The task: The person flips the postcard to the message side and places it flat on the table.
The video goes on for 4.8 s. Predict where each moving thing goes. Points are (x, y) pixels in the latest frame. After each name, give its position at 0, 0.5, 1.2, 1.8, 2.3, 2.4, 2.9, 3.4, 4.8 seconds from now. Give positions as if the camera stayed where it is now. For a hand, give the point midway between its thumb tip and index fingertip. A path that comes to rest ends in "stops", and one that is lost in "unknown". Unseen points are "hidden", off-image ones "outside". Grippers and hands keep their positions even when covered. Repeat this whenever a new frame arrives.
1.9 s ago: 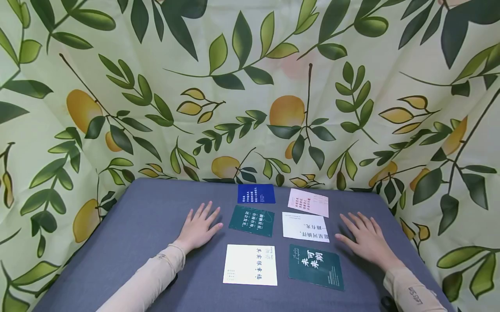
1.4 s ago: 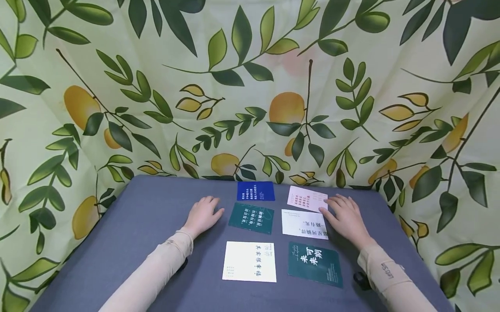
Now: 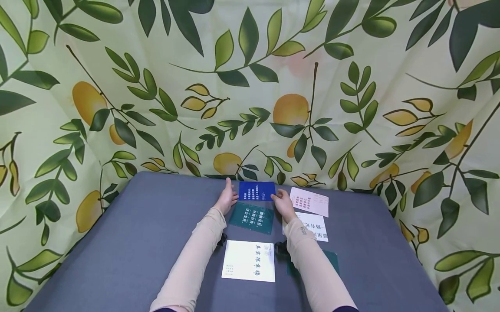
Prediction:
left hand: (233, 183) (234, 182) (237, 179) (243, 187) (242, 199) (242, 200) (241, 199) (241, 199) (242, 203)
right hand: (279, 193) (278, 192) (279, 185) (276, 192) (274, 200) stops

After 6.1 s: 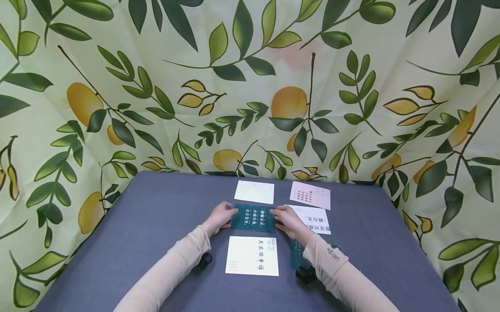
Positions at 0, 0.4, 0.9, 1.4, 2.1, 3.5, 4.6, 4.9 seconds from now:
green postcard with three lines of text: (253, 218) (253, 216) (253, 205) (257, 202) (257, 201) (254, 215) stops
left hand: (236, 211) (234, 213) (233, 202) (237, 201) (236, 200) (242, 218) stops
right hand: (276, 212) (278, 212) (279, 204) (281, 202) (283, 203) (269, 219) stops

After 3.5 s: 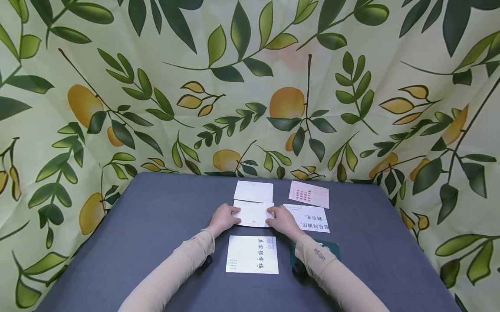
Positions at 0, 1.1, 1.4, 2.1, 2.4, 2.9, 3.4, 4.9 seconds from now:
cream postcard with dark lettering: (252, 254) (252, 254) (252, 254) (252, 254) (252, 254) (251, 253) (250, 248) (251, 230)
left hand: (241, 218) (242, 218) (239, 219) (229, 236) (229, 242) (231, 242) (229, 243) (232, 231)
right hand: (269, 218) (268, 219) (270, 218) (278, 238) (279, 240) (275, 243) (276, 246) (275, 237)

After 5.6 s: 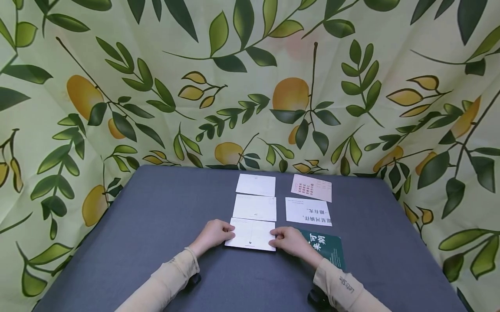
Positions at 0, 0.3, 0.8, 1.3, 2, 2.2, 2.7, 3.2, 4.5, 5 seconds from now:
cream postcard with dark lettering: (252, 234) (253, 233) (254, 234) (267, 234) stops
left hand: (236, 234) (237, 235) (229, 237) (246, 222) (291, 173) (293, 172) (296, 171) (295, 174) (293, 176) (291, 186)
right hand: (271, 241) (271, 242) (272, 243) (279, 224) (333, 178) (335, 184) (332, 191) (336, 192) (330, 182) (327, 189)

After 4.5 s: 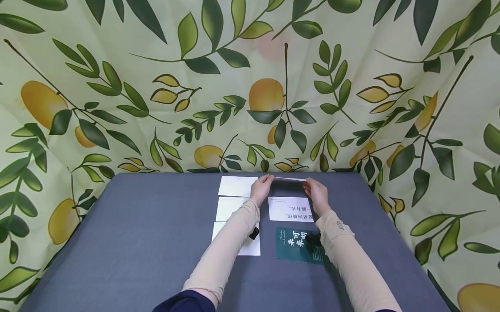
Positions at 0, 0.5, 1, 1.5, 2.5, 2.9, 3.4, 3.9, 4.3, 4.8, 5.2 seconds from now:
white postcard with blue lettering: (291, 209) (291, 209) (291, 209) (291, 209) (290, 210) (293, 211) (291, 212) (294, 211) (294, 204) (293, 199) (294, 198)
left hand: (273, 175) (273, 185) (273, 192) (272, 196) (272, 204) (276, 207) (278, 207) (277, 206) (275, 198) (271, 192) (275, 199)
right hand: (310, 179) (308, 187) (305, 192) (304, 191) (314, 209) (316, 212) (315, 214) (318, 209) (319, 202) (321, 196) (322, 195)

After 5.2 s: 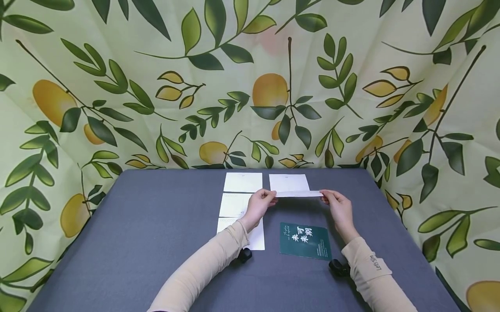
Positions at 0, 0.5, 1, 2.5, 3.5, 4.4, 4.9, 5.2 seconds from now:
white postcard with blue lettering: (298, 194) (294, 195) (292, 203) stops
green postcard with large white characters: (305, 241) (305, 241) (305, 241) (305, 241) (304, 241) (301, 234) (302, 223) (300, 222)
left hand: (279, 195) (277, 196) (277, 202) (281, 204) (284, 232) (280, 225) (279, 222) (278, 221)
right hand: (327, 191) (319, 194) (315, 202) (320, 208) (330, 231) (329, 237) (329, 224) (331, 223)

